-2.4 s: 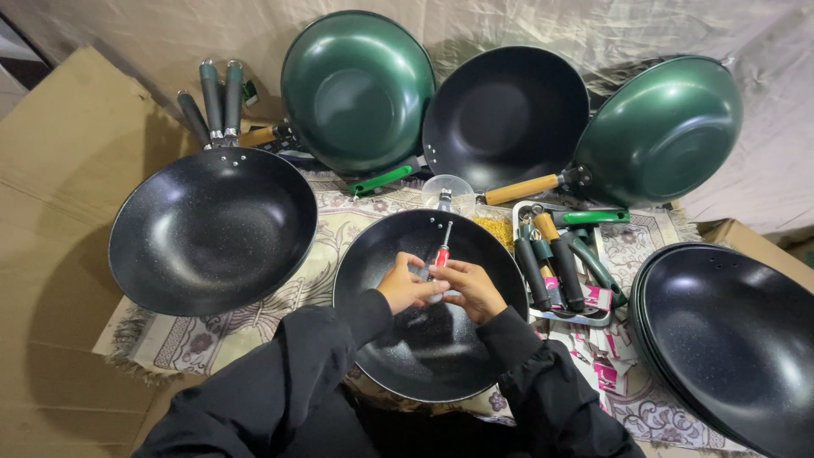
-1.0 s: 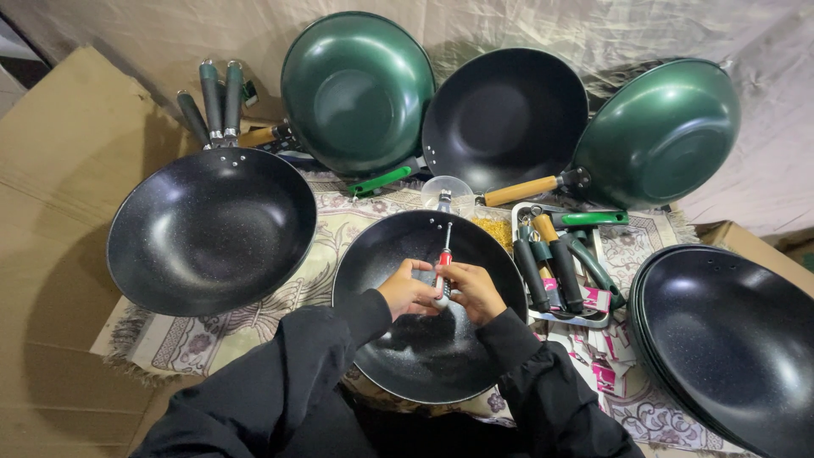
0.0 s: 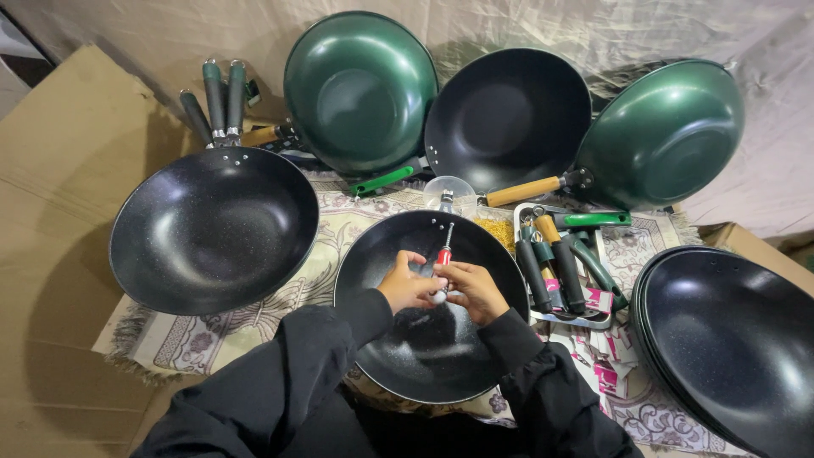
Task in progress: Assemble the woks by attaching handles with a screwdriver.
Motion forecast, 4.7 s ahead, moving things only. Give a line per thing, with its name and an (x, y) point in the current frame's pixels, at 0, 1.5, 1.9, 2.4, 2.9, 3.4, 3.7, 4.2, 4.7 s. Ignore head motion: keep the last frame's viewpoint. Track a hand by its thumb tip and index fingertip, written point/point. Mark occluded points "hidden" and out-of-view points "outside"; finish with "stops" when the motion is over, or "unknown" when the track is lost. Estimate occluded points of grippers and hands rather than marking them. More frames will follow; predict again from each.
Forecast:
red and white screwdriver: (444, 258) (441, 261) (442, 260) (444, 260) (443, 265) (524, 250) (569, 257) (570, 264) (571, 264)
left hand: (447, 282)/(424, 261) (445, 293)/(430, 266) (447, 276)/(427, 263) (447, 281)/(425, 264) (444, 303)/(427, 266) (508, 291)/(503, 248) (544, 295)/(542, 256) (534, 299)/(551, 260) (535, 297)/(549, 261)
right hand: (432, 266)/(436, 269) (436, 269)/(441, 256) (433, 271)/(439, 263) (433, 271)/(438, 266) (426, 278)/(430, 264) (495, 256)/(502, 238) (536, 259)/(551, 244) (545, 269)/(559, 257) (548, 268)/(565, 251)

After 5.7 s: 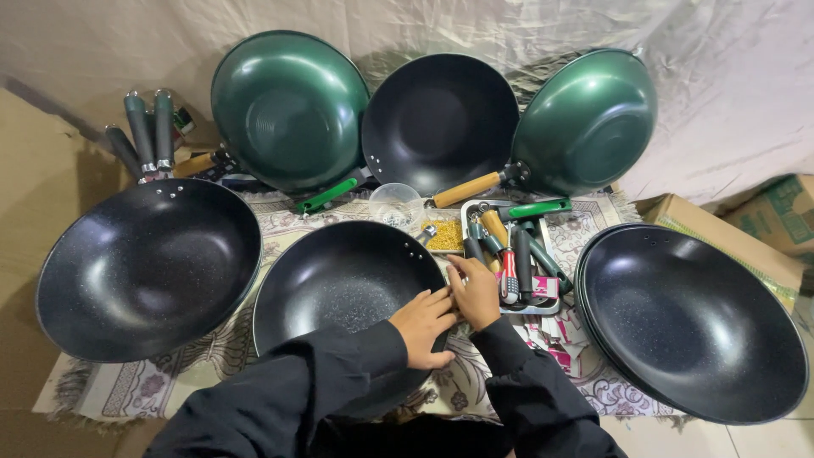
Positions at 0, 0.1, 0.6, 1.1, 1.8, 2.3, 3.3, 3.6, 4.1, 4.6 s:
black tubular handle grip: (474, 251) (474, 251) (474, 251) (474, 251) (486, 249) (431, 274) (399, 299) (389, 267) (412, 282) (408, 278)
left hand: (451, 358)/(457, 319) (454, 356)/(452, 328) (435, 269)/(440, 249) (443, 267)/(450, 260) (473, 243)/(463, 218) (445, 279)/(445, 247) (425, 300)/(420, 268) (373, 238)/(356, 221) (401, 253)/(407, 265) (398, 253)/(403, 255)
right hand: (450, 267)/(447, 256) (446, 270)/(444, 259) (439, 280)/(441, 273) (470, 279)/(465, 273) (475, 260)/(490, 237) (427, 272)/(441, 249) (393, 285)/(403, 261) (405, 281)/(420, 260) (404, 286)/(424, 262) (407, 283)/(429, 253)

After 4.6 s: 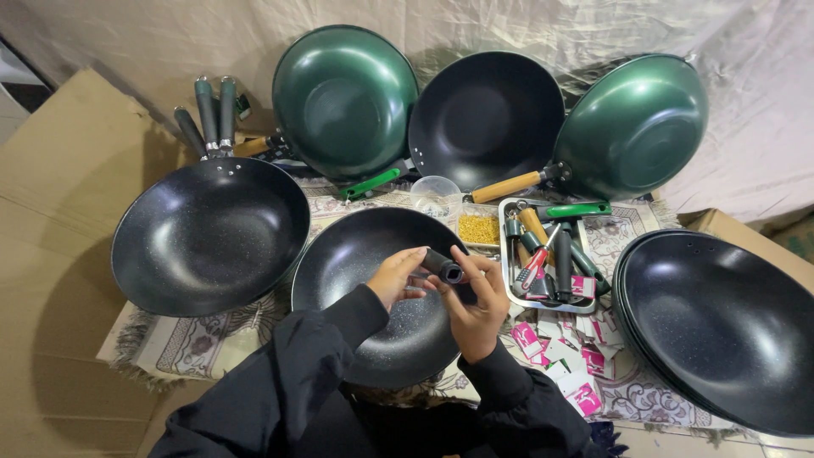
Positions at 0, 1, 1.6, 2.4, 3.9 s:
black tubular handle grip: (439, 265) (436, 266) (459, 269) (533, 261) (527, 267)
left hand: (425, 248)/(429, 252) (433, 249)/(435, 266) (443, 262)/(446, 277) (493, 279)/(492, 256) (499, 285)/(495, 268)
right hand: (435, 274)/(458, 246) (436, 278)/(451, 254) (441, 274)/(456, 252) (523, 272)/(525, 247) (526, 277)/(517, 262)

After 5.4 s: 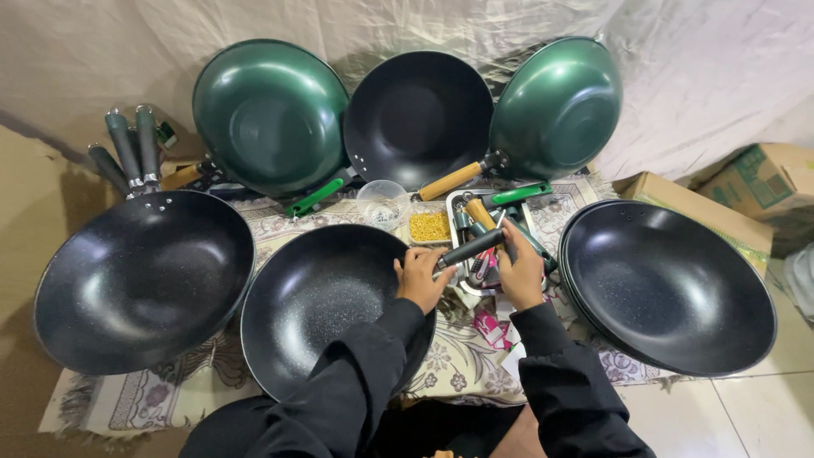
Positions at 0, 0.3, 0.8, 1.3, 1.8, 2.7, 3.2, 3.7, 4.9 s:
dark green end cap with metal ring: hidden hidden (463, 234) (463, 234) (498, 196) (460, 232) (466, 241) stops
left hand: (454, 269)/(445, 253) (449, 266)/(440, 256) (450, 240)/(450, 230) (459, 244)/(453, 230) (458, 240)/(460, 225) (451, 244)/(456, 251) (456, 246)/(460, 252) (458, 251)/(463, 253) (461, 256)/(462, 262)
right hand: (498, 254)/(502, 219) (500, 238)/(497, 216) (459, 237)/(463, 232) (456, 241)/(461, 232) (486, 197)/(495, 184) (480, 223)/(478, 212) (487, 229)/(479, 214) (487, 238)/(483, 219) (465, 252)/(504, 207)

